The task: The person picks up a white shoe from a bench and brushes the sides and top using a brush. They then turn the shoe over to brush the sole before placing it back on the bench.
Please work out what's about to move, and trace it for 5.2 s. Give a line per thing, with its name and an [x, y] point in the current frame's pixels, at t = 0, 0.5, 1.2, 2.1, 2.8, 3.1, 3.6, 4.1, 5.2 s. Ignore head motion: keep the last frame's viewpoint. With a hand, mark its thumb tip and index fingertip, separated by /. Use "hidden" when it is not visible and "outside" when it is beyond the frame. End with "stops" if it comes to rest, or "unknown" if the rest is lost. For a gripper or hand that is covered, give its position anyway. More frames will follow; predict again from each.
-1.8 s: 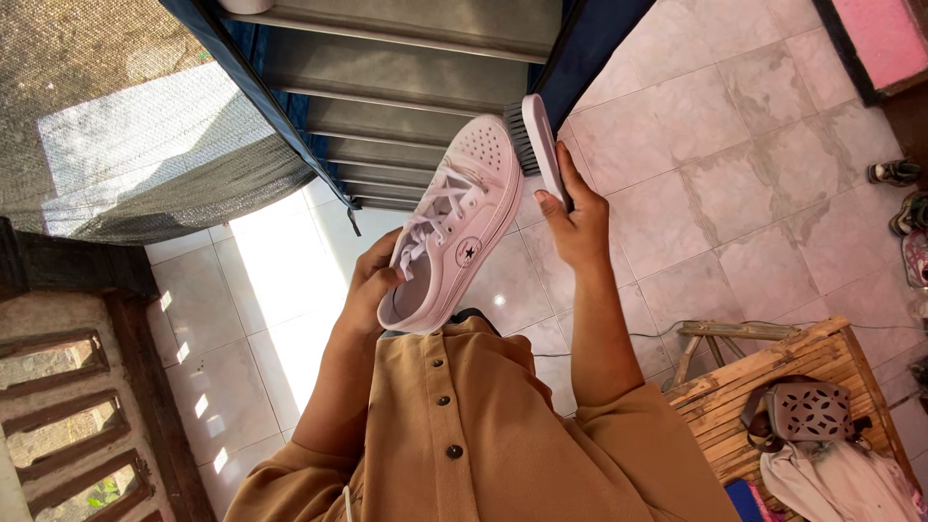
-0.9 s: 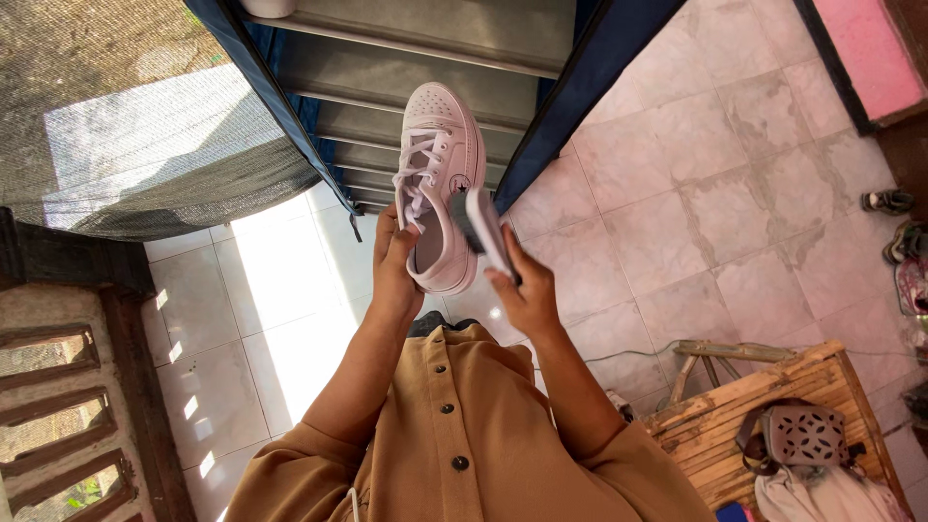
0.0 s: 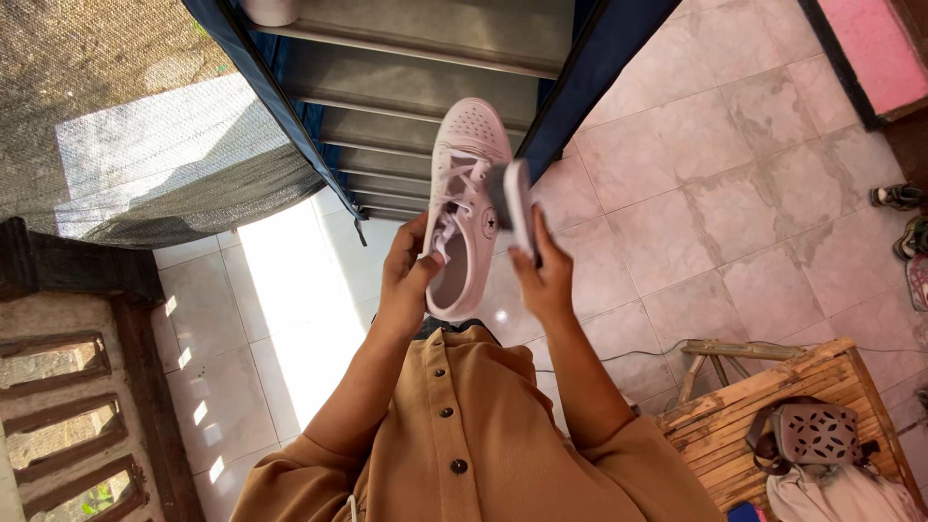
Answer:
white sneaker: [465, 207] [442, 197] [441, 190] [433, 190] [436, 196] [438, 199] [434, 189] [439, 194] [435, 175]
white scrub brush with dark bristles: [516, 206] [475, 255] [478, 239] [488, 221] [478, 232] [495, 200] [472, 229] [490, 229] [493, 208]
left hand: [434, 261]/[436, 219] [427, 254]/[413, 207] [424, 251]/[410, 203] [415, 253]/[404, 203] [415, 254]/[402, 204] [411, 260]/[405, 208] [406, 251]/[401, 200] [408, 253]/[405, 200] [404, 236]/[400, 183]
right hand: [514, 251]/[538, 209] [490, 288]/[506, 241] [489, 272]/[508, 223] [490, 261]/[510, 214] [484, 267]/[504, 218] [493, 248]/[514, 204] [484, 266]/[503, 218] [485, 274]/[511, 229] [488, 256]/[512, 213]

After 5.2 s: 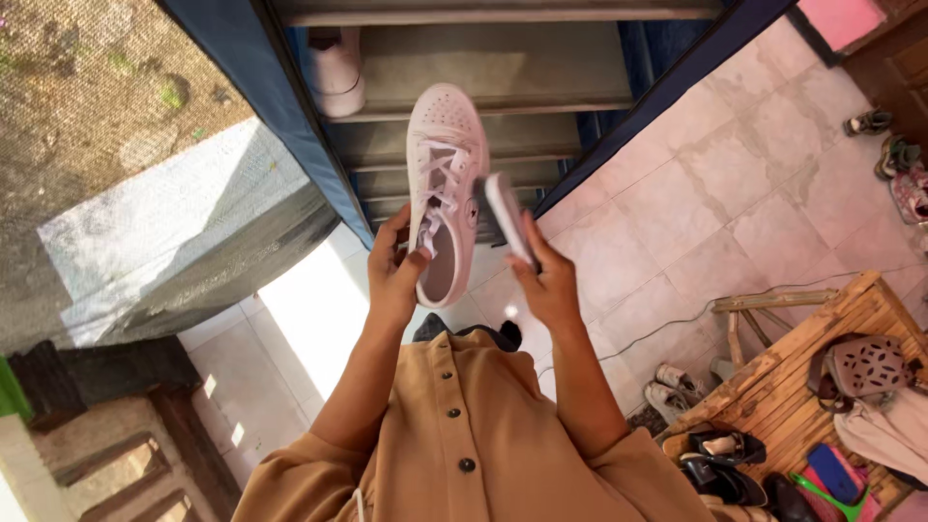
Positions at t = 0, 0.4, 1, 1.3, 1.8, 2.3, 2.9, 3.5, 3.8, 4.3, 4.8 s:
white sneaker: [445, 193] [440, 192] [442, 190] [447, 191] [423, 182] [435, 190] [477, 222] [475, 229] [497, 206] [525, 180] [517, 203]
white scrub brush with dark bristles: [505, 215] [499, 220] [503, 212] [504, 210] [481, 278] [491, 291] [519, 250] [533, 214] [543, 203] [557, 164] [574, 178]
left hand: [426, 253]/[414, 207] [421, 252]/[412, 207] [425, 249]/[415, 204] [429, 256]/[421, 210] [409, 240]/[401, 207] [407, 244]/[409, 211] [452, 277]/[447, 234] [459, 284]/[448, 239] [490, 259]/[474, 217] [546, 228]/[512, 190] [501, 224]/[506, 220]
right hand: [508, 261]/[523, 216] [503, 267]/[519, 223] [505, 261]/[522, 215] [508, 265]/[521, 219] [496, 306]/[502, 258] [502, 316]/[514, 266] [524, 284]/[541, 241] [535, 250]/[553, 208] [553, 236]/[554, 204] [546, 205]/[554, 182] [556, 212]/[557, 194]

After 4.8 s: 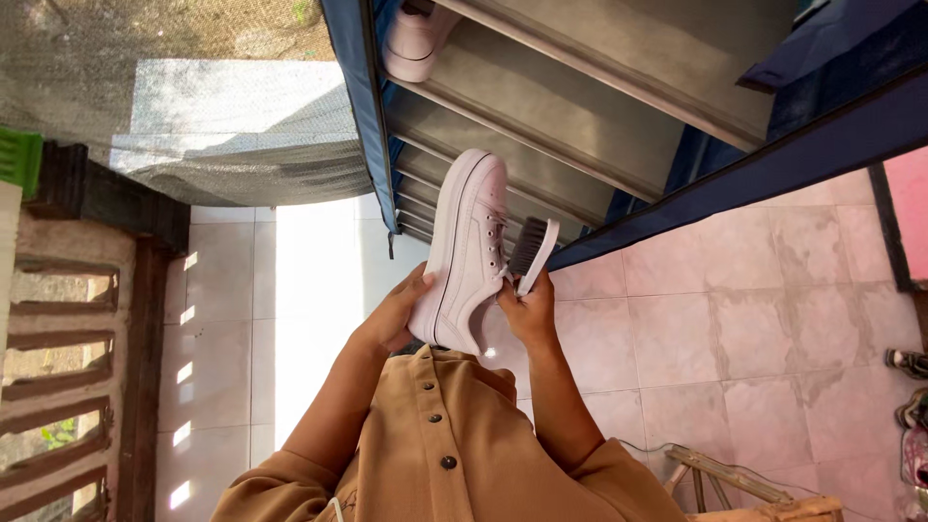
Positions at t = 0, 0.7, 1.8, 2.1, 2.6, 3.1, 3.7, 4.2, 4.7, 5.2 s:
white sneaker: [464, 252] [443, 246] [440, 242] [441, 240] [449, 242] [450, 243] [454, 244] [450, 237] stops
white scrub brush with dark bristles: [535, 254] [465, 243] [486, 212] [440, 247] [465, 242] [482, 231] [514, 215] [538, 207] [540, 209] [518, 213]
left hand: [431, 274]/[447, 261] [447, 294]/[399, 243] [440, 287]/[398, 232] [440, 287]/[399, 230] [445, 289]/[406, 232] [443, 289]/[408, 232] [446, 292]/[414, 233] [445, 284]/[407, 225] stops
right hand: [500, 280]/[510, 262] [481, 282]/[493, 239] [496, 259]/[499, 222] [467, 286]/[465, 246] [485, 288]/[484, 250] [489, 279]/[495, 240] [512, 265]/[523, 226] [532, 255]/[545, 216] [535, 256]/[552, 219] [514, 265]/[529, 226]

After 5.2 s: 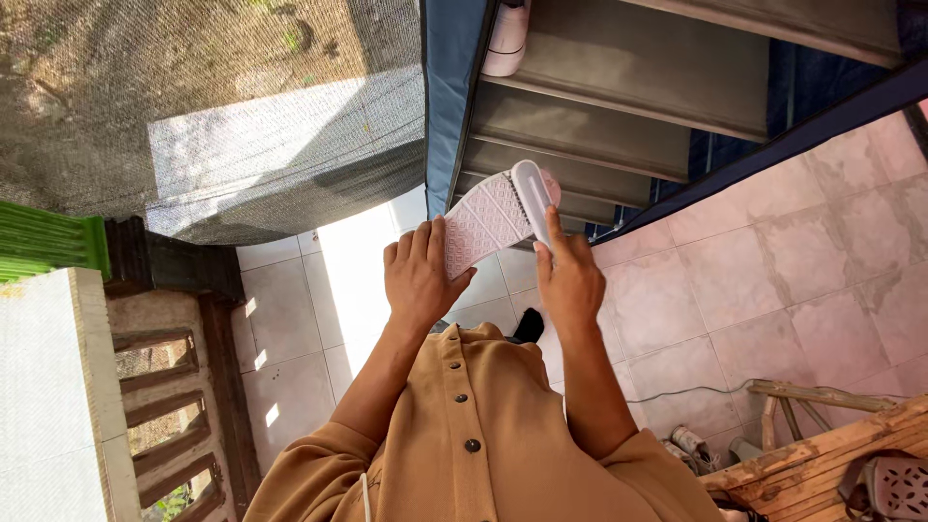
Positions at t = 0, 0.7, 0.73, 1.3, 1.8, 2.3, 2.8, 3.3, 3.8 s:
white sneaker: [477, 228] [472, 222] [472, 222] [467, 220] [469, 229] [477, 239] [495, 257] [460, 209] [482, 219]
white scrub brush with dark bristles: [534, 199] [471, 248] [483, 241] [513, 231] [548, 198] [575, 201] [584, 196] [505, 269] [504, 241]
left hand: [471, 273]/[435, 216] [464, 269]/[428, 214] [464, 270]/[428, 214] [462, 272]/[423, 218] [462, 276]/[427, 221] [464, 285]/[437, 226] [464, 294]/[458, 226] [460, 233]/[460, 230] [471, 271]/[437, 204]
right hand: [534, 249]/[546, 210] [500, 288]/[499, 248] [509, 283]/[508, 242] [529, 274]/[535, 236] [552, 241]/[566, 204] [574, 241]/[595, 205] [560, 253]/[572, 246] [481, 289]/[514, 259] [514, 278]/[535, 252]

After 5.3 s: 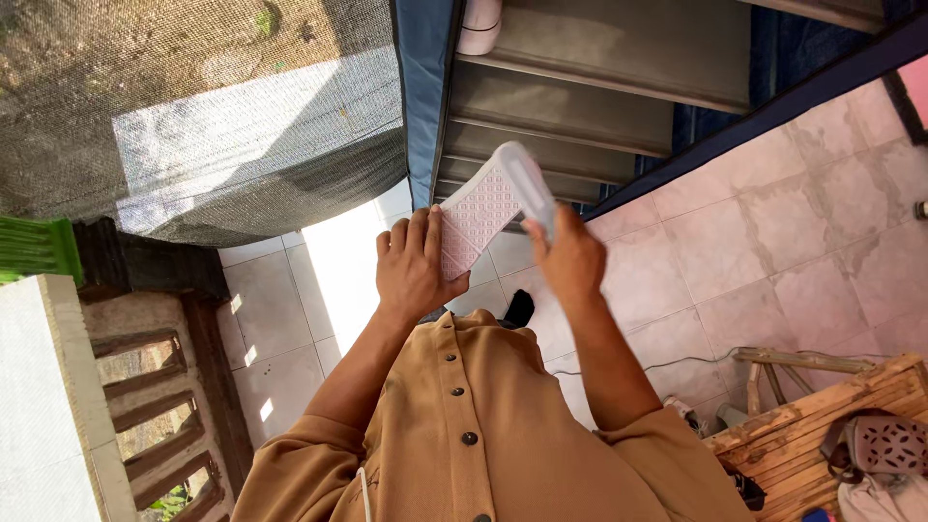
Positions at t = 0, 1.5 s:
white scrub brush with dark bristles: [525, 184] [507, 172]
right hand: [526, 222]/[554, 215] [513, 211]/[537, 196]

